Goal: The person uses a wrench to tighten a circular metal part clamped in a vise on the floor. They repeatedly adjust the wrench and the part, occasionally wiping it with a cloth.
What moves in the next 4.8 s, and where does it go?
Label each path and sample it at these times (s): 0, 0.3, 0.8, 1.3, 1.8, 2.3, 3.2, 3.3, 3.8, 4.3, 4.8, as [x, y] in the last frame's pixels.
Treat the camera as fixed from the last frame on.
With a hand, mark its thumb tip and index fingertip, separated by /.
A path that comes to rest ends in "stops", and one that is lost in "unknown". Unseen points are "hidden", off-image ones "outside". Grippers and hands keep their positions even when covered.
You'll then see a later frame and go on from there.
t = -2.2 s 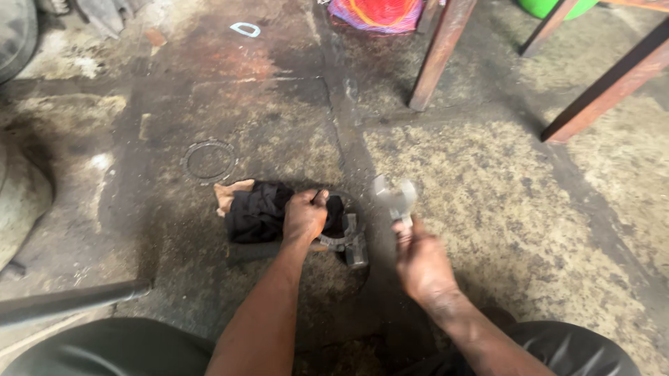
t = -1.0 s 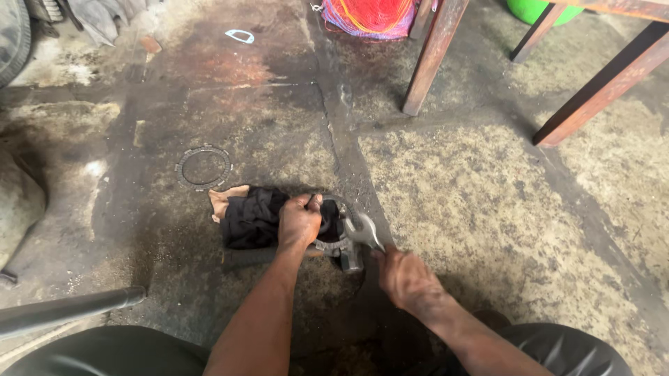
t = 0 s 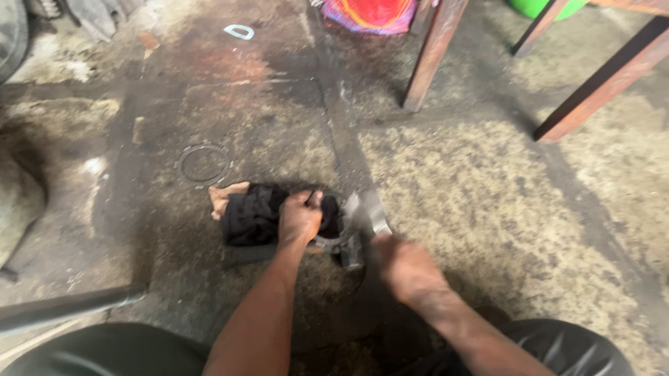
large silver open-end wrench: [380, 227] [380, 225] [379, 234] [378, 234] [382, 229] [377, 245] [394, 218] [399, 219] [375, 244] [377, 230] [396, 214]
left hand: [319, 196]/[315, 212] [319, 196]/[314, 206] [321, 194]/[314, 203] [322, 195]/[319, 201] [322, 196]/[317, 204] [307, 191]/[308, 196] [320, 197]/[320, 207] [321, 197]/[320, 205] [320, 196]/[319, 205] [320, 194]/[319, 204] [318, 192]/[317, 199]
right hand: [396, 255]/[399, 246] [398, 250]/[398, 240] [402, 251]/[392, 230] [390, 253]/[390, 245] [401, 247]/[392, 229] [397, 259]/[383, 245] [403, 237]/[399, 241] [403, 239]/[403, 237] [395, 260]/[391, 244] [388, 255]/[387, 242] [394, 242]/[399, 225]

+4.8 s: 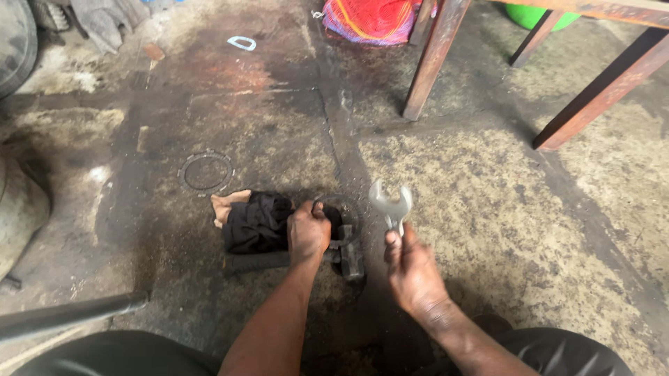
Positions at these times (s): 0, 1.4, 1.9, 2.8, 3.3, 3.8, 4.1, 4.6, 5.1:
large silver open-end wrench: [395, 223] [379, 241] [384, 235] [371, 249] [367, 259] [379, 238] [377, 236] [367, 258] [381, 235]
right hand: [394, 252]/[398, 235] [389, 267]/[389, 259] [391, 268]/[388, 254] [383, 270]/[387, 254] [387, 283]/[384, 264] [389, 275]/[386, 259] [382, 279]/[376, 264] [380, 275]/[380, 262] [379, 267]/[382, 261]

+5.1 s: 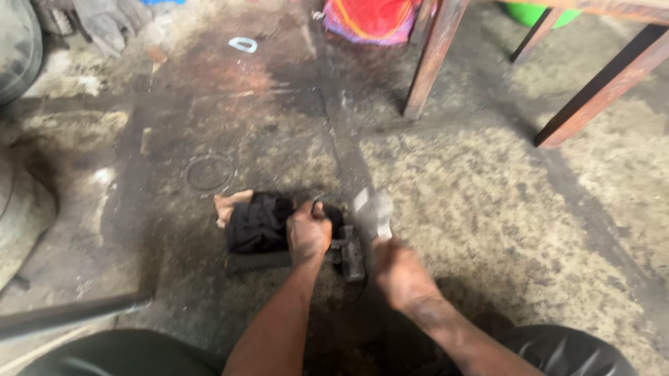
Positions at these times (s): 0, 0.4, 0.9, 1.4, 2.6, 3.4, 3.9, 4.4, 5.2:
large silver open-end wrench: [382, 230] [377, 243] [374, 253] [368, 246] [372, 244] [388, 217] [373, 234] [375, 234] [383, 220]
left hand: [317, 201]/[315, 213] [316, 200]/[315, 208] [322, 207]/[314, 201] [317, 211]/[309, 201] [318, 207]/[312, 200] [314, 210]/[309, 203] [317, 208]/[312, 203] [318, 208]/[314, 204] [320, 202]/[313, 195]
right hand: [380, 262]/[383, 255] [394, 258]/[392, 243] [399, 259]/[382, 247] [383, 254]/[376, 247] [391, 252]/[388, 244] [397, 243]/[393, 233] [382, 258]/[384, 250] [394, 254]/[389, 236] [395, 242]/[394, 234]

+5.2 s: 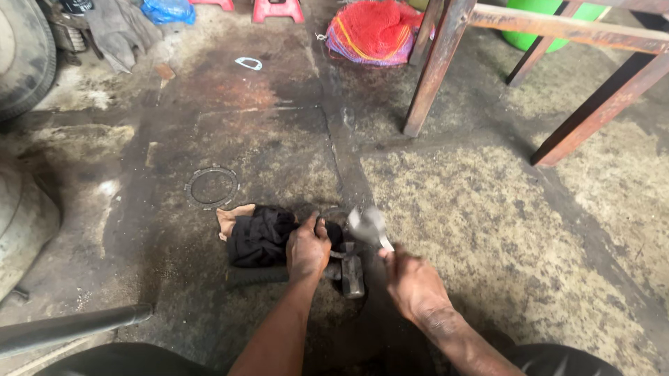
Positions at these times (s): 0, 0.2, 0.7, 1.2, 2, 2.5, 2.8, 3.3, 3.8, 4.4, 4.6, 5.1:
large silver open-end wrench: [383, 240] [376, 263] [373, 253] [387, 240] [379, 262] [376, 250] [377, 255] [386, 250] [401, 251] [410, 275] stops
toothed metal clutch ring: [334, 232] [335, 235] [334, 240] [334, 237] [336, 235] [335, 237] [334, 239] [335, 236] [326, 225] [304, 153] [306, 158] [349, 174]
left hand: [320, 221]/[314, 215] [320, 223]/[314, 216] [319, 225]/[313, 217] [319, 228]/[313, 219] [323, 221]/[317, 213] [321, 222]/[315, 215] [321, 226]/[317, 219] [320, 227]/[315, 220] [305, 212]/[304, 206] [286, 151]/[286, 145] [293, 150]/[294, 145] [329, 163]/[334, 166]
right hand: [394, 262]/[394, 254] [382, 274]/[389, 266] [386, 270]/[389, 257] [395, 267]/[393, 256] [383, 269]/[387, 262] [387, 265]/[390, 260] [391, 273]/[385, 253] [388, 274]/[395, 272] [400, 273]/[404, 262] [397, 281]/[406, 267] [401, 283]/[410, 266] [425, 234]/[446, 215]

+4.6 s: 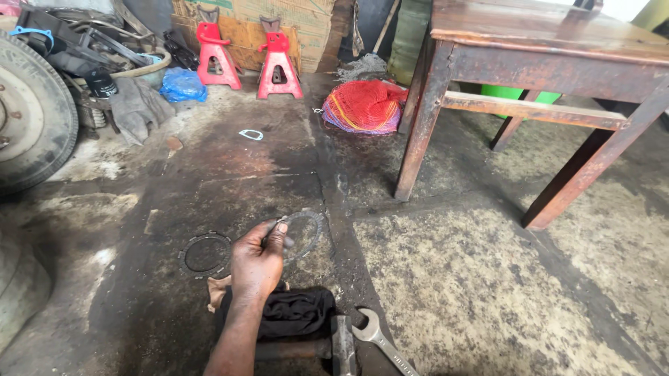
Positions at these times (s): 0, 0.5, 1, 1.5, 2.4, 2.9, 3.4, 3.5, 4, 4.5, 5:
large silver open-end wrench: [391, 351] [391, 351] [391, 351] [391, 351] [391, 351] [391, 351] [391, 351] outside [380, 368] [380, 368] [391, 347]
toothed metal clutch ring: [297, 234] [339, 250] [353, 263] [370, 277] [385, 324] [340, 279] [339, 288] [335, 297] [339, 318] [343, 315] [337, 323]
dark grey wiping rag: hidden [407, 320] [426, 299] [403, 301] [414, 303] [475, 319] [487, 354] stops
left hand: [283, 227]/[285, 221] [319, 239]/[324, 242] [320, 241]/[334, 248] [344, 254]/[354, 262] [375, 288]/[385, 297] [316, 251]/[329, 257] [312, 269]/[317, 272] [312, 274]/[315, 285] [314, 300]/[321, 305] [314, 305]/[324, 297] [315, 304]/[321, 314]
right hand: [400, 368]/[410, 346] [421, 313]/[441, 290] [434, 316]/[440, 293] [415, 296]/[419, 293] [433, 287]/[443, 273] [432, 338]/[454, 305] outside/[419, 357] outside/[404, 355] outside/[402, 357] [399, 373]/[405, 356] [386, 339]/[399, 343]

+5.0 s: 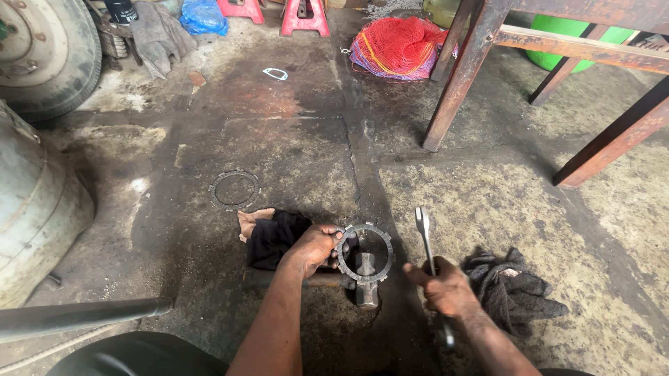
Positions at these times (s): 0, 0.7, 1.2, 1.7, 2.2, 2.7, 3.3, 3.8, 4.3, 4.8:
large silver open-end wrench: [431, 263] [423, 263] [412, 266] [411, 255] [417, 257] [403, 239] [393, 256] [400, 236] [396, 259] [399, 240]
toothed metal clutch ring: [365, 253] [371, 250] [361, 248] [362, 228] stops
short sledgehammer with dark handle: [329, 280] [329, 280] [346, 278] [345, 260] stops
left hand: [344, 234]/[350, 243] [352, 249]/[352, 241] [342, 240]/[341, 230] [344, 221]/[337, 202] [354, 228]/[348, 219] [353, 227]/[349, 220] [355, 226]/[351, 219] [355, 225]/[349, 220] [355, 224]/[350, 219] [353, 226]/[346, 222]
right hand: [410, 271]/[421, 276] [401, 261]/[408, 269] [418, 275]/[415, 273] [415, 269]/[415, 269] [420, 264]/[414, 251] [416, 257]/[412, 242] [411, 269]/[406, 259] [417, 261]/[408, 236] [416, 269]/[415, 258] [409, 267]/[405, 248]

